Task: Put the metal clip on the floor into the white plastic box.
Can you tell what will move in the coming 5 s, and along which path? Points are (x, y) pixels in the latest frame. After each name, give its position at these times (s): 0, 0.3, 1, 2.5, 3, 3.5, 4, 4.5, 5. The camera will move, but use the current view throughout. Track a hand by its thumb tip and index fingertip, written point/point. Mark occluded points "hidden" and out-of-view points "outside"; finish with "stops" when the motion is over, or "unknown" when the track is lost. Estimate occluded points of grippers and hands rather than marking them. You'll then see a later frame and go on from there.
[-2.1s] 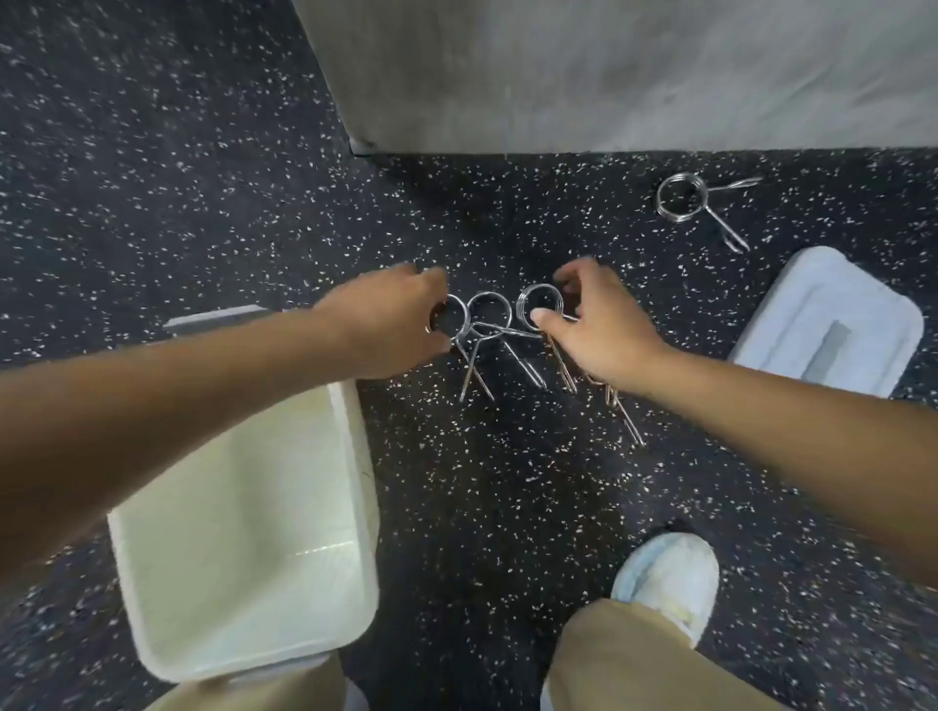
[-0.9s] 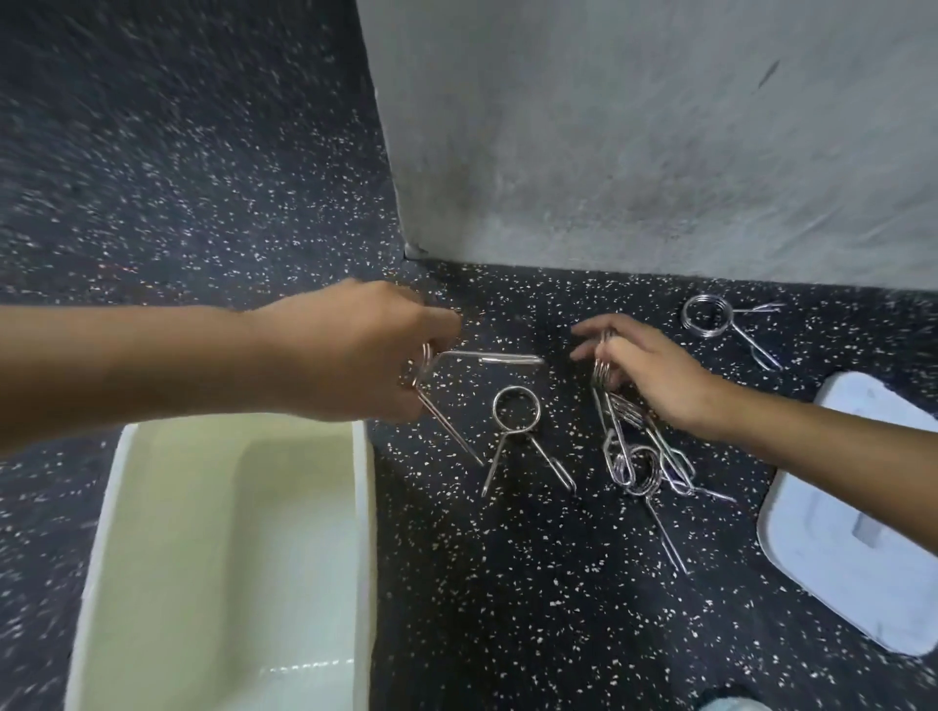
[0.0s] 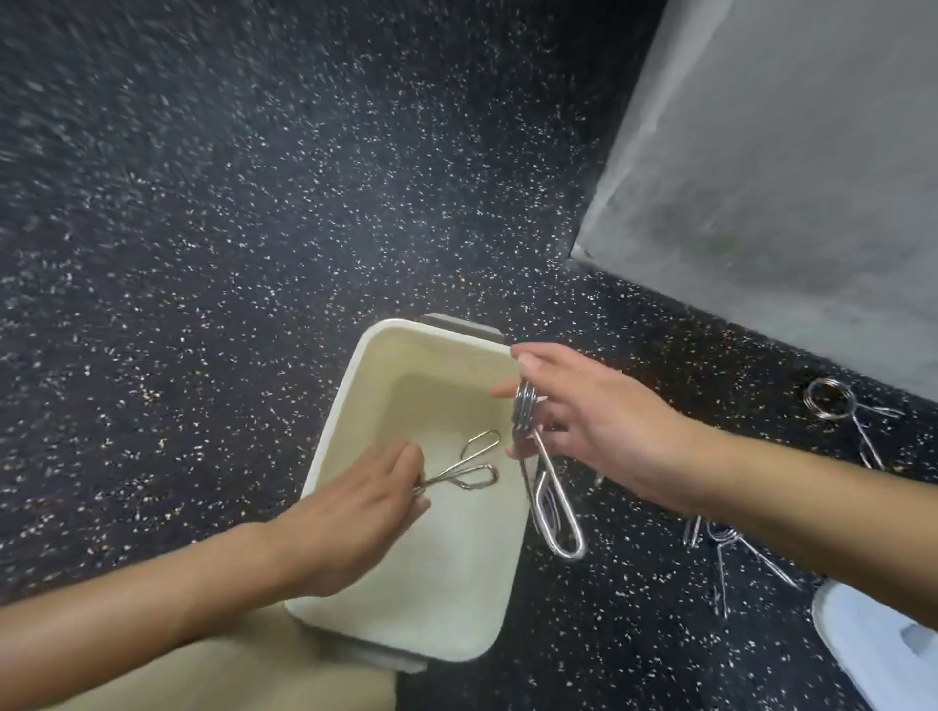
metal spring clip: (437, 476) (421, 507) (424, 542) (431, 525) stops
metal spring clip: (535, 444) (462, 412) (470, 407) (433, 433) stops
metal spring clip: (635, 441) (635, 441) (635, 441) (638, 442) (622, 434) (620, 412) (445, 474) (417, 523) (418, 513)
metal spring clip: (721, 490) (721, 490) (721, 490) (679, 474) (714, 455) (731, 463) (607, 457) (439, 422) (426, 430)
left hand: (432, 494)/(414, 496) (398, 512)/(421, 474) (418, 512)/(436, 469) (598, 425)/(681, 426) (605, 436)/(655, 407) (598, 429)/(628, 368) (417, 511)/(444, 442) (390, 524)/(414, 481) (401, 503)/(417, 458)
right hand: (516, 361)/(497, 359) (402, 376)/(420, 361) (406, 424)/(407, 402) (684, 477)/(713, 429) (723, 457)/(742, 413) (770, 453)/(733, 423) (611, 406)/(577, 411) (421, 375)/(408, 374) (432, 406)/(414, 390)

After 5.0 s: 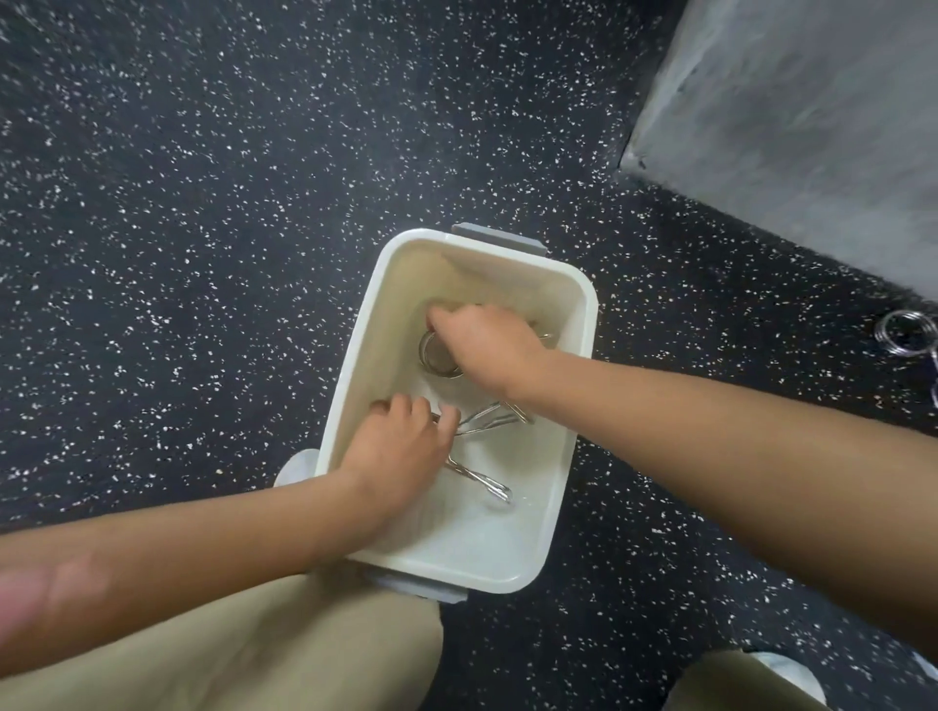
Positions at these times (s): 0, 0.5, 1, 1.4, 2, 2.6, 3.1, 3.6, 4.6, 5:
metal spring clip: (784, 480) (784, 480) (784, 480) (784, 480) (784, 481) (784, 483) (634, 459) (456, 432) (450, 444) (563, 464)
metal spring clip: (920, 340) (920, 340) (920, 340) (920, 340) (905, 335) outside (907, 324) (639, 305) (457, 356) (600, 361)
left hand: (430, 437)/(446, 391) (466, 441)/(436, 428) (628, 392)/(582, 380) (802, 424)/(761, 388) (750, 458)/(805, 451) (782, 450)/(775, 458) unknown
right hand: (464, 334)/(443, 318) (476, 326)/(447, 304) (732, 304)/(709, 298) outside (890, 362)/(906, 337) outside outside (676, 246)/(648, 239) (476, 328)/(460, 325) (502, 328)/(482, 314)

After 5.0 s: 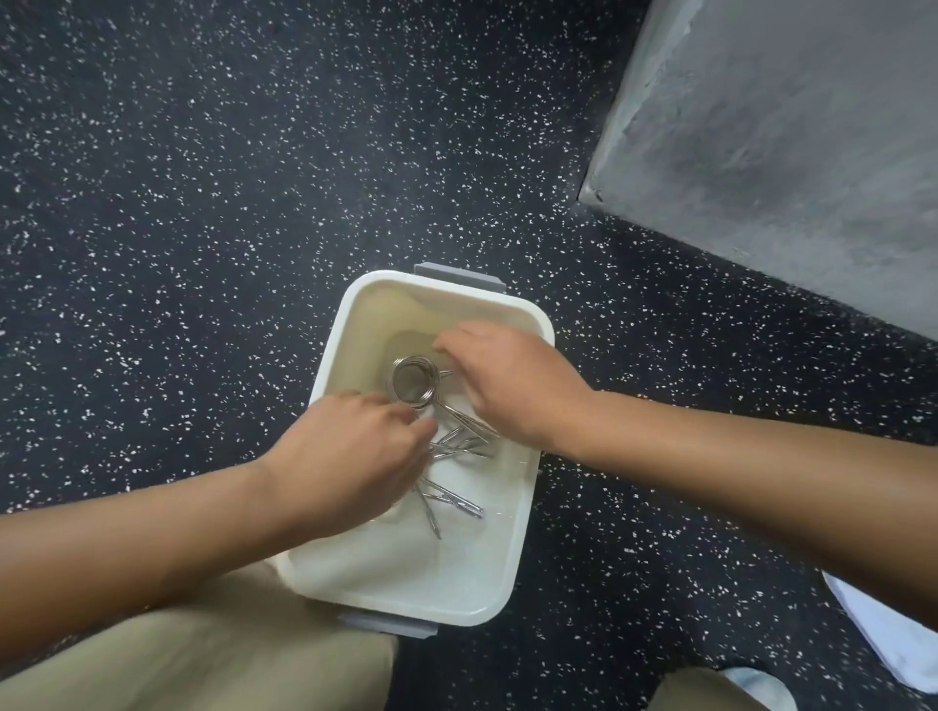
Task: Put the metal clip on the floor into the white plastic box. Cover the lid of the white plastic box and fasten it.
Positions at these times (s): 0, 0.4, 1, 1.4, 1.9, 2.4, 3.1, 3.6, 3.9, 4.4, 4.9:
white plastic box: (418, 450) (418, 450) (419, 442) (563, 450) (565, 637) stops
white box lid with gray handle: (894, 630) (894, 630) (894, 630) outside outside outside outside (639, 518) (634, 502) (613, 472) (606, 464)
left hand: (429, 452)/(407, 444) (576, 447)/(518, 444) (567, 436)/(524, 459) (707, 452)/(661, 468) (736, 469)/(656, 471) (719, 438)/(659, 444) (581, 559)/(473, 502) (522, 661)/(574, 537) (532, 647)/(602, 530) (547, 627)/(563, 514) (547, 600)/(551, 499)
right hand: (463, 362)/(444, 349) (675, 382)/(657, 368) (910, 502)/(911, 497) outside outside (914, 496)/(923, 517) (768, 456)/(750, 453) (616, 433)/(611, 437) (648, 344)/(665, 328) (624, 334)/(650, 298) (638, 333)/(658, 306)

